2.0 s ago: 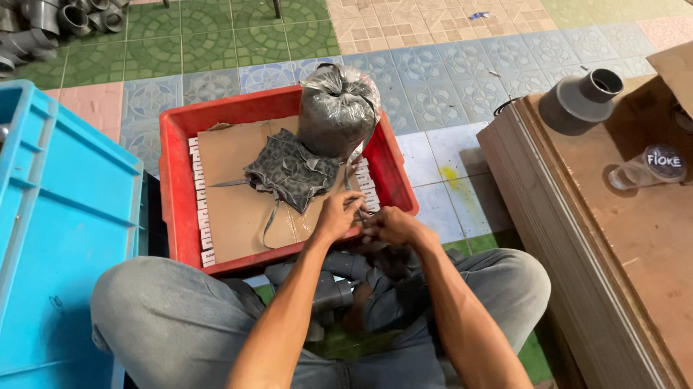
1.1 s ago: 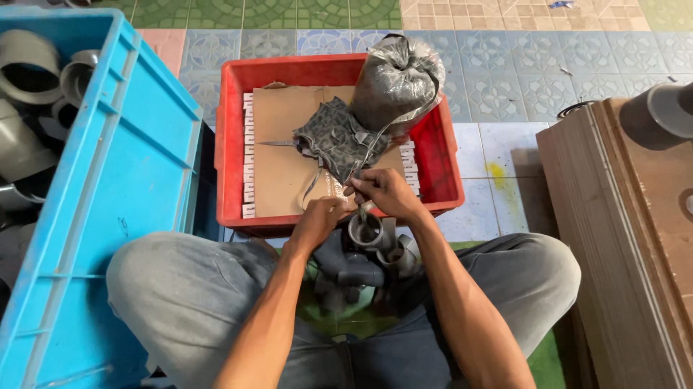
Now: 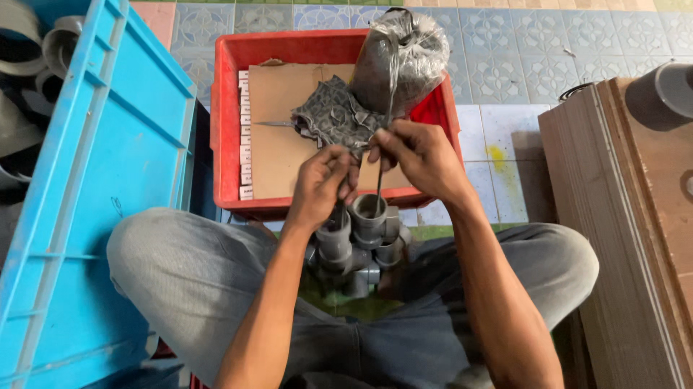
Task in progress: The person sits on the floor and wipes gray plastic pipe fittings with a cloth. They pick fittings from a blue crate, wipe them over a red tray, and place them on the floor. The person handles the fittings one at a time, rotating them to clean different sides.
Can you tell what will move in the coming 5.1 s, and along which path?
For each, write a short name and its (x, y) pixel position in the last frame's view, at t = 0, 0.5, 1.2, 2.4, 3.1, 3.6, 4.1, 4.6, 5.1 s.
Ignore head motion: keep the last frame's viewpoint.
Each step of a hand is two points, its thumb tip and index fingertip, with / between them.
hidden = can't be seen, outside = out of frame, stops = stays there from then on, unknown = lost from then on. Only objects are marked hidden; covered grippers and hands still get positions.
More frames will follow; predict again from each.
tied bundle of gray pipe fittings: (355, 243) (354, 255) (359, 256) (342, 254) stops
gray plastic tee fitting: hidden hidden hidden (479, 245) (477, 251) (476, 247) (523, 218) (452, 134) (319, 138)
left hand: (346, 155)/(355, 161) (351, 151)/(358, 165) (363, 185)/(353, 183) (488, 203)/(482, 203) (466, 266)/(462, 252) (464, 264)/(463, 250) (507, 233)/(506, 213) (446, 163)/(442, 126) (320, 157)/(303, 131)
right hand: (375, 134)/(377, 158) (361, 138)/(367, 157) (388, 184)/(389, 179) (484, 208)/(484, 203) (474, 259)/(486, 259) (472, 250)/(484, 257) (517, 212)/(532, 227) (452, 127)/(478, 139) (320, 144)/(343, 137)

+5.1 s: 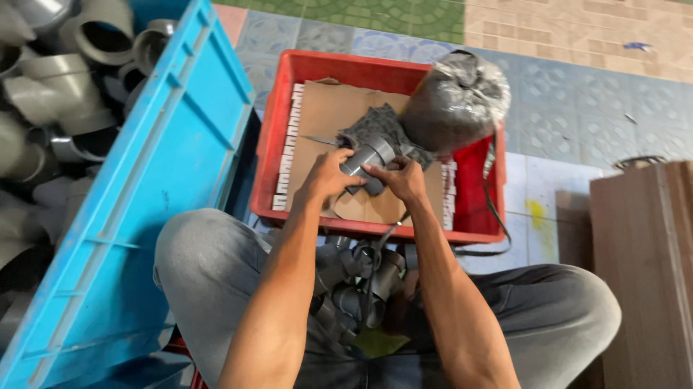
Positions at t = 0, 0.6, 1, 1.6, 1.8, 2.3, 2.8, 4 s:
gray plastic tee fitting: (368, 165) (339, 170) (343, 177) (342, 174) (331, 180) (332, 180) hidden (343, 164)
gray patterned cloth: (381, 133) (384, 143) (386, 144) (383, 144) (358, 168) (359, 171) (364, 187) (380, 171)
black-handled scissors: (330, 142) (330, 142) (330, 142) (330, 142) (330, 142) (330, 142) (337, 141) (407, 80)
left hand: (365, 182)/(352, 153) (342, 198)/(326, 169) (338, 204)/(324, 178) (337, 201)/(323, 183) (330, 201)/(320, 193) (325, 197)/(320, 150) (337, 200)/(340, 152) (416, 83)/(403, 83)
right hand: (367, 170)/(389, 165) (376, 180)/(379, 166) (372, 189)/(377, 155) (374, 170)/(381, 174) (346, 198)/(348, 186) (330, 176)/(347, 194) (355, 129)/(355, 124) (407, 103)/(417, 108)

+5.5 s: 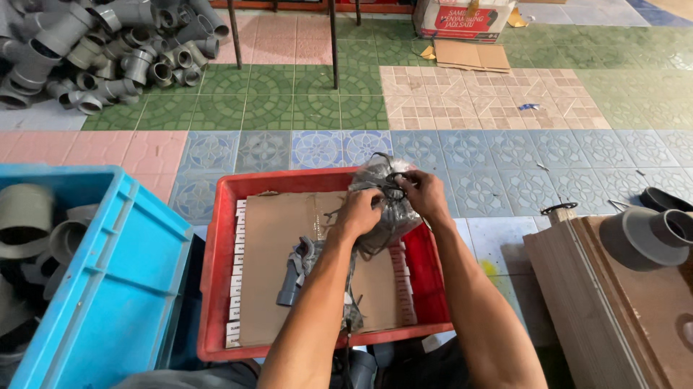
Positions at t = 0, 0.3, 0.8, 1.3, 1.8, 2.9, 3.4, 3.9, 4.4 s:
gray plastic tee fitting: (293, 281) (293, 281) (293, 281) (293, 281) (290, 290) (297, 280) (306, 279) stops
gray patterned cloth: (325, 276) (325, 276) (325, 276) (325, 276) (321, 293) (316, 264) (334, 271) (340, 274) (343, 269)
black-handled scissors: (390, 190) (331, 174) (247, 147) (257, 240) (249, 246) stops
left hand: (383, 202)/(385, 195) (333, 175)/(328, 177) (251, 157)/(240, 148) (255, 255)/(248, 244) (277, 248)/(273, 250) (298, 299)/(284, 291) (307, 313)/(288, 295) stops
right hand: (398, 182)/(403, 176) (339, 166)/(342, 162) (254, 157)/(259, 153) (266, 250)/(268, 252) (284, 265)/(306, 241) (299, 272)/(313, 259) (320, 266)/(328, 280) (326, 264)/(334, 283) (327, 265)/(332, 273)

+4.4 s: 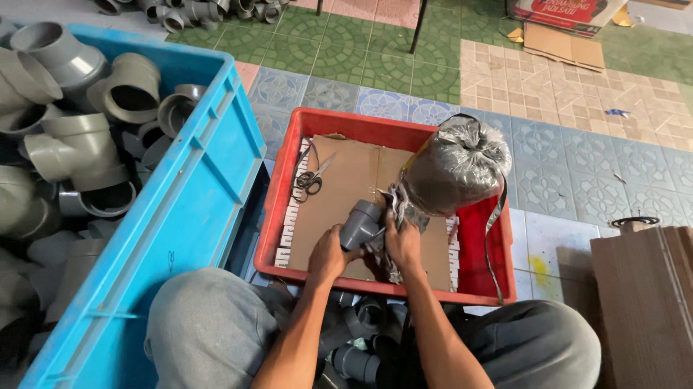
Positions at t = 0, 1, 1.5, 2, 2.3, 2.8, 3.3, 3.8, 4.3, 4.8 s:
gray plastic tee fitting: (363, 226) (346, 239) (349, 235) (373, 228) (370, 229) (367, 238) (368, 240) (361, 236) (356, 248) (359, 242)
gray patterned cloth: (397, 225) (382, 231) (374, 214) (415, 222) (399, 228) (402, 219) (400, 223) (388, 227) (384, 229) (387, 224)
left hand: (364, 254)/(344, 230) (346, 252)/(334, 242) (362, 253)/(337, 236) (368, 255)/(346, 234) (368, 246)/(345, 236) (377, 261)/(357, 230) (373, 267)/(357, 235) (358, 252)/(355, 226) (360, 263)/(347, 257) (353, 261)/(345, 255)
right hand: (390, 212)/(390, 223) (360, 260)/(362, 242) (361, 241)/(369, 227) (418, 219)/(413, 235) (401, 228)/(399, 239) (383, 241)/(389, 224) (388, 247)/(393, 222) (373, 250)/(381, 234) (366, 261)/(373, 237) (373, 239)/(380, 223)

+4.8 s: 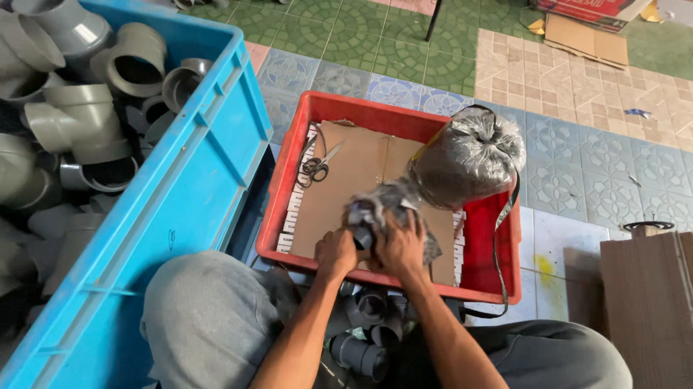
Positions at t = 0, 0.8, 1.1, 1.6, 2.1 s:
gray plastic tee fitting: (363, 232) (360, 230) (359, 225) (361, 230) (378, 230)
gray patterned cloth: (392, 216) (399, 219) (402, 216) (403, 216) (408, 206)
left hand: (356, 252)/(348, 245) (361, 252)/(344, 226) (359, 247)/(344, 226) (349, 241)/(346, 223) (366, 231)/(354, 226)
right hand: (377, 230)/(385, 215) (374, 227)/(384, 212) (373, 228)/(378, 223) (374, 230)/(381, 221) (416, 210)/(410, 207)

